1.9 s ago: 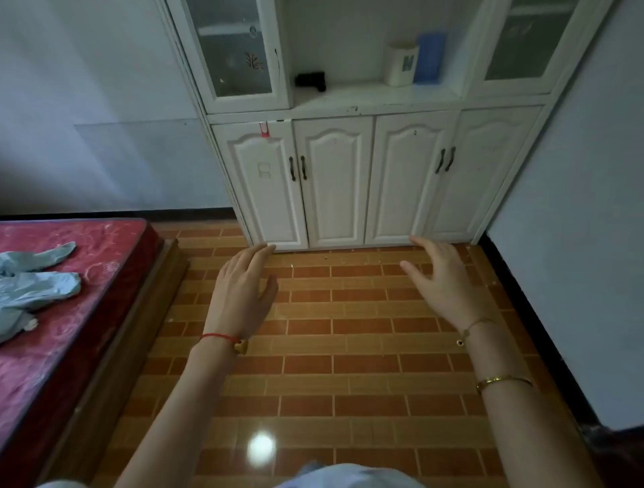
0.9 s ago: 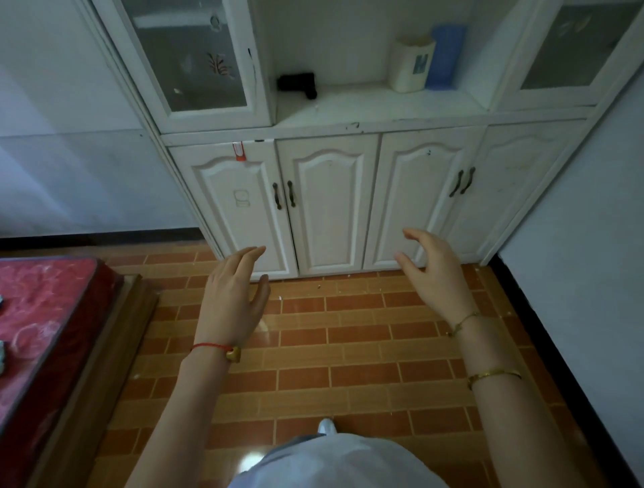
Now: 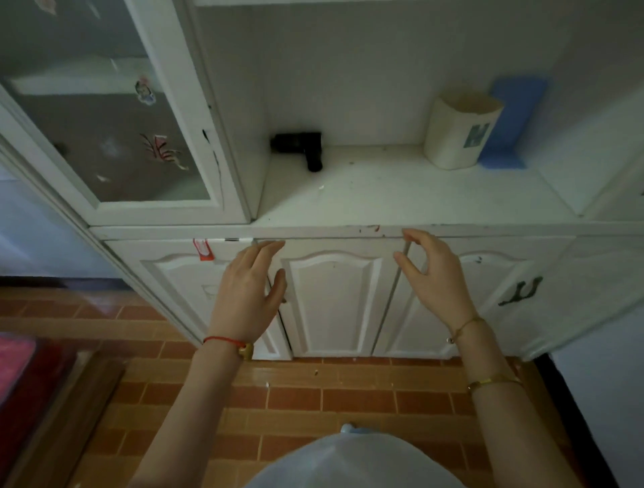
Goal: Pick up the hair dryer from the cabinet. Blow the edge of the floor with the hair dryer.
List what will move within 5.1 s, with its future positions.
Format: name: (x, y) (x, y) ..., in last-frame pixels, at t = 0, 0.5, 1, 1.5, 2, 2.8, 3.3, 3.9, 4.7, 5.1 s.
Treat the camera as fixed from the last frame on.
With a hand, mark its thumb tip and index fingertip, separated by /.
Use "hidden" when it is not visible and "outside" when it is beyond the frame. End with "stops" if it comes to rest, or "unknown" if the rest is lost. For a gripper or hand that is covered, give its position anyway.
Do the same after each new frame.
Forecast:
black hair dryer: (303, 144) (303, 144) (303, 144) (305, 143) (311, 138) (347, 153) (450, 193) outside outside outside
left hand: (278, 273)/(279, 245) (293, 194)/(292, 175) (293, 198)/(290, 192) (294, 198)/(291, 186) (294, 197)/(290, 185) (293, 202)/(293, 196) (369, 209)/(377, 204) (515, 291)/(516, 294) outside outside
right hand: (396, 254)/(402, 232) (356, 184)/(361, 170) (324, 152)/(331, 148) (302, 147)/(314, 158) (307, 141)/(308, 149) (347, 150)/(337, 161) (446, 198)/(435, 202) outside outside outside

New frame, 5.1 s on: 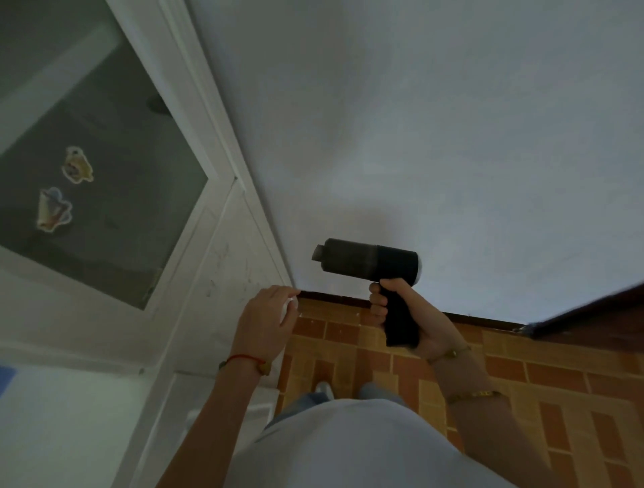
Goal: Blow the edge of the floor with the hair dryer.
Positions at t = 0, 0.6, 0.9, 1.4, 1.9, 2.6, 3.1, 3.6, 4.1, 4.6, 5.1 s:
black hair dryer: (379, 265) (381, 252) (362, 274) (336, 307) (322, 309) (311, 311) (308, 308) (298, 314) (298, 316) (303, 316) (314, 304)
left hand: (292, 300)/(297, 290) (298, 285)/(303, 278) (297, 300)/(298, 297) (303, 330)/(302, 330) (302, 348)/(299, 342) (301, 349)/(298, 340) (301, 349)/(298, 340) (301, 349)/(298, 340) (301, 350)/(298, 340) (302, 350)/(298, 340) (305, 338)/(302, 330)
right hand: (376, 283)/(374, 291) (374, 267)/(372, 270) (357, 286)/(359, 285) (332, 312)/(335, 315) (319, 316)/(322, 315) (308, 316)/(312, 310) (305, 312)/(310, 305) (297, 319)/(301, 317) (297, 321)/(302, 321) (300, 322)/(303, 321) (310, 309)/(316, 299)

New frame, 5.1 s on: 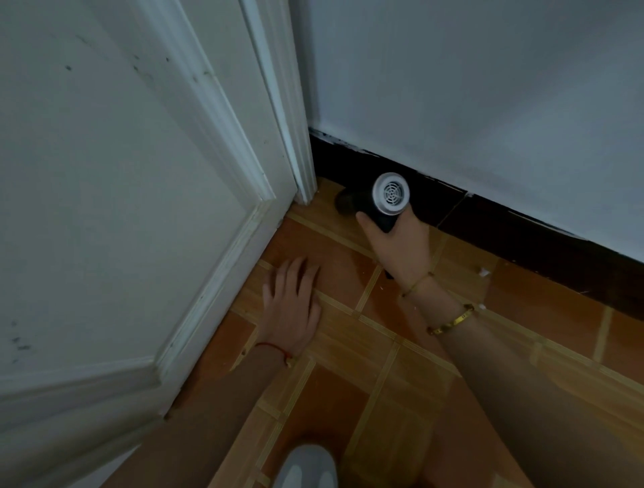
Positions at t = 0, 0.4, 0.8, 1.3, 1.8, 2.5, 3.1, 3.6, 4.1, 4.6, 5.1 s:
black hair dryer: (374, 203) (365, 191) (382, 198) (434, 219) (406, 222) (406, 246) (418, 279) (459, 247) (377, 198) (415, 206) (487, 265)
left hand: (314, 295)/(313, 267) (314, 295)/(313, 267) (314, 295)/(314, 266) (313, 296)/(313, 266) (314, 296)/(313, 266) (314, 297)/(313, 266) (314, 296)/(313, 266) (342, 291)/(338, 262) stops
right hand: (357, 214)/(384, 193) (348, 201)/(375, 179) (366, 208)/(391, 188) (416, 230)/(438, 216) (395, 234)/(413, 217) (396, 260)/(408, 246) (411, 296)/(425, 287) (438, 261)/(462, 236) (362, 210)/(389, 185) (400, 218)/(421, 196) (470, 280)/(485, 266)

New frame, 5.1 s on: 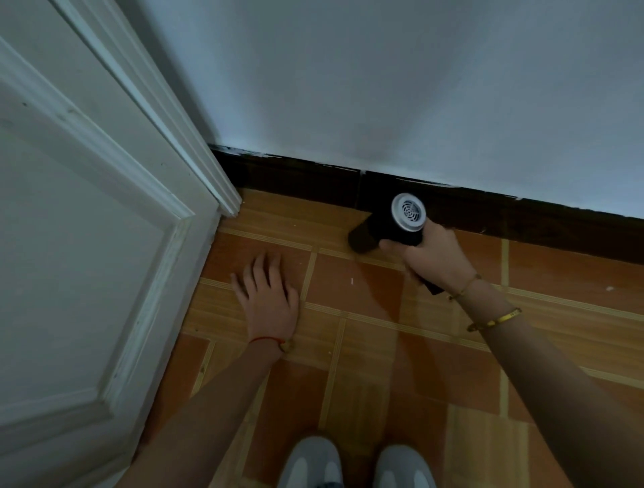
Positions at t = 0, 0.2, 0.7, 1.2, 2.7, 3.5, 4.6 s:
black hair dryer: (391, 225) (385, 247) (362, 305) (361, 306) (438, 235) (403, 220) (272, 186)
left hand: (286, 284)/(275, 259) (286, 284)/(275, 259) (286, 284)/(274, 260) (286, 283)/(274, 260) (331, 282)/(326, 255) (331, 282)/(326, 256) (303, 279)/(296, 252)
right hand: (380, 241)/(393, 227) (377, 263)/(395, 258) (364, 326)/(359, 306) (360, 326)/(363, 314) (425, 247)/(441, 235) (388, 231)/(407, 210) (262, 200)/(283, 174)

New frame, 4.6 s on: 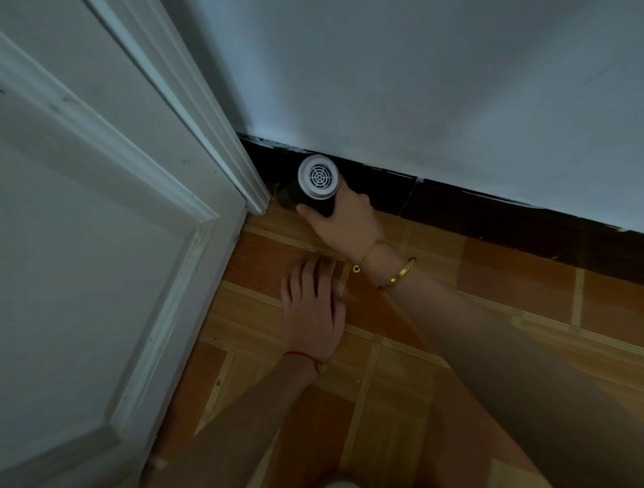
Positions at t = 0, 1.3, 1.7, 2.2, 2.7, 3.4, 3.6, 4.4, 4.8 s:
black hair dryer: (308, 188) (560, 270) (594, 283) (584, 308) (591, 313) outside (620, 285) outside outside
left hand: (333, 295)/(328, 262) (429, 313)/(429, 279) (430, 314)/(429, 280) (431, 316)/(430, 281) (430, 318)/(429, 282) (435, 313)/(429, 281) (453, 315)/(444, 282) (512, 363)/(507, 322) (531, 352)/(514, 312)
right hand: (296, 204)/(321, 173) (536, 284)/(567, 267) (567, 295)/(600, 280) (561, 324)/(588, 301) (570, 324)/(597, 312) (629, 314)/outside (613, 305)/(620, 265) outside outside

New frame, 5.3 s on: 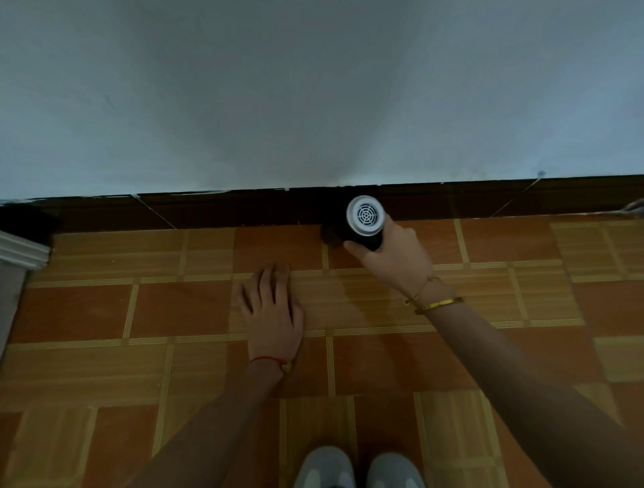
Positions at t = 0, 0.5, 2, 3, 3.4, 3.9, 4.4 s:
black hair dryer: (355, 224) (378, 222) (371, 235) (262, 222) (221, 220) (332, 216) (381, 232)
right hand: (343, 241)/(361, 212) (367, 238)/(385, 214) (361, 252)/(374, 229) (252, 239)/(267, 205) (212, 236)/(228, 201) (321, 235)/(336, 209) (369, 250)/(387, 223)

